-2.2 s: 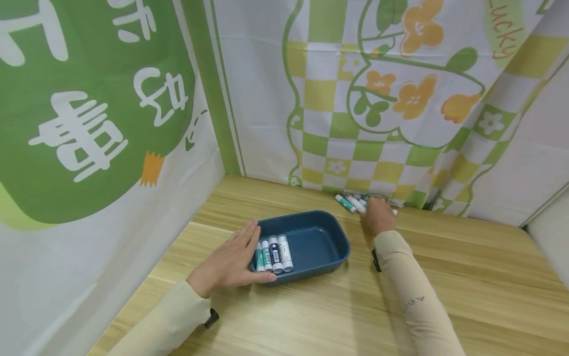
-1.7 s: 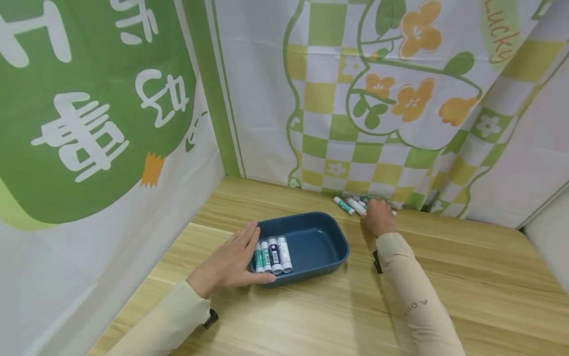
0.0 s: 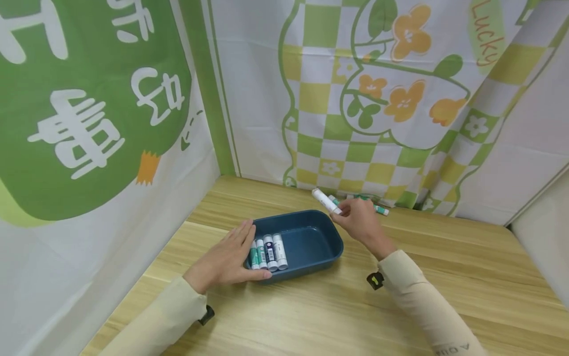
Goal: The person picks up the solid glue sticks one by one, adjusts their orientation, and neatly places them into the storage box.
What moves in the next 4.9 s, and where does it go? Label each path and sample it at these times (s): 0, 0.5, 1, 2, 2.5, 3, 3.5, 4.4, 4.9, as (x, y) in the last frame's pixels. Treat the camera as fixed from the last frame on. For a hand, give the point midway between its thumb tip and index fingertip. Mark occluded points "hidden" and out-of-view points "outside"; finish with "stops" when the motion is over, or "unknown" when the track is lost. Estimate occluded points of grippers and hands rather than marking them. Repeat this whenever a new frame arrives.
white glue stick: (326, 202) (306, 221) (294, 237) (288, 247) stops
right hand: (325, 213) (304, 230) (294, 248) (285, 261) (290, 250) (311, 224) (332, 205) (342, 210) (340, 213)

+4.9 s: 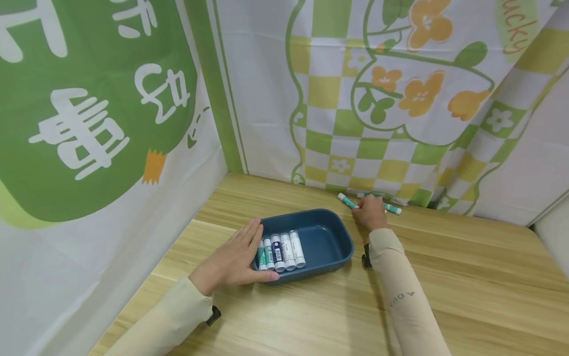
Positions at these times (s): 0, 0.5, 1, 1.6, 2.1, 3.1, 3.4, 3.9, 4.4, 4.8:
green and white glue stick: (349, 202) (349, 199) (347, 200) (329, 216) (314, 241) (308, 254) (310, 255) (326, 253) stops
right hand: (350, 212) (347, 209) (344, 207) (326, 223) (313, 246) (305, 259) (303, 259) (325, 233) (359, 211) (373, 208)

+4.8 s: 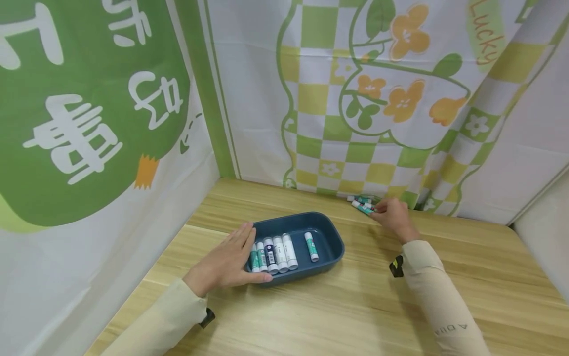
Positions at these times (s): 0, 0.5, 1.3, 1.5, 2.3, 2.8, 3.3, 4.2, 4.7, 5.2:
green and white glue stick: (363, 208) (363, 207) (360, 206) (359, 204) (345, 199) (327, 208) (312, 226) (300, 245) stops
right hand: (362, 210) (363, 215) (361, 217) (357, 212) (343, 209) (325, 218) (311, 237) (299, 256) stops

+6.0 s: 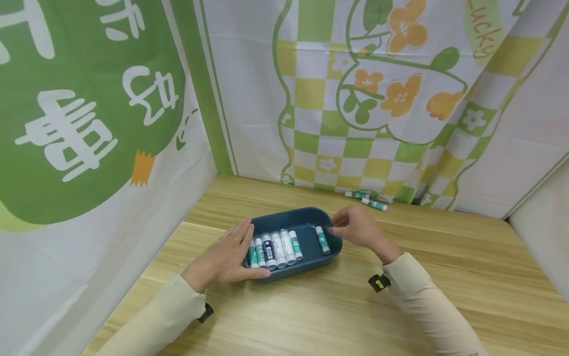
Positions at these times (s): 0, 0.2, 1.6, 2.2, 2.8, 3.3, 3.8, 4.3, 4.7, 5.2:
green and white glue stick: (374, 204) (374, 204) (374, 204) (372, 204) (367, 203) (369, 198) (355, 204) (335, 207) (319, 218) (308, 232)
right hand: (322, 225) (333, 220) (378, 212) (375, 213) (366, 206) (367, 203) (355, 209) (334, 214) (318, 225) (307, 237)

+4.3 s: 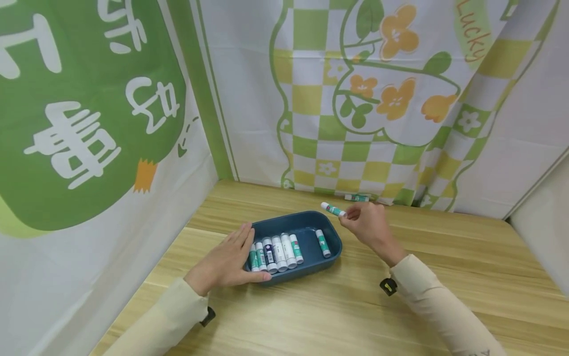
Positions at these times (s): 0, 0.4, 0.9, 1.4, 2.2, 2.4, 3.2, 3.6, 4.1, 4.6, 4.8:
green and white glue stick: (333, 210) (318, 221) (308, 234) (305, 242) (303, 246) stops
right hand: (333, 216) (318, 227) (307, 240) (306, 250) (302, 258) (304, 244) (351, 203) (356, 203) stops

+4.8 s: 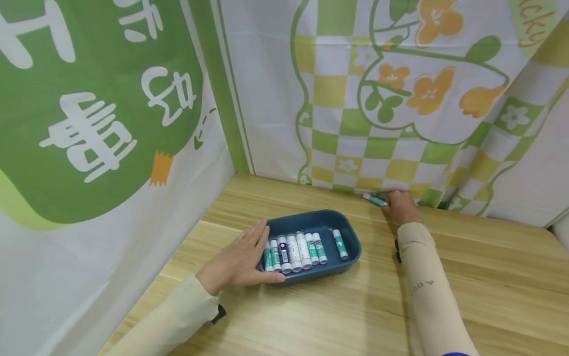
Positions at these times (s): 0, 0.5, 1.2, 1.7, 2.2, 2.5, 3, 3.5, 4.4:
green and white glue stick: (375, 200) (375, 200) (372, 202) (350, 210) (335, 228) (332, 235) (329, 242) (327, 245) (327, 248)
right hand: (377, 208) (373, 204) (370, 208) (349, 217) (334, 232) (334, 241) (326, 247) (323, 249) (331, 234)

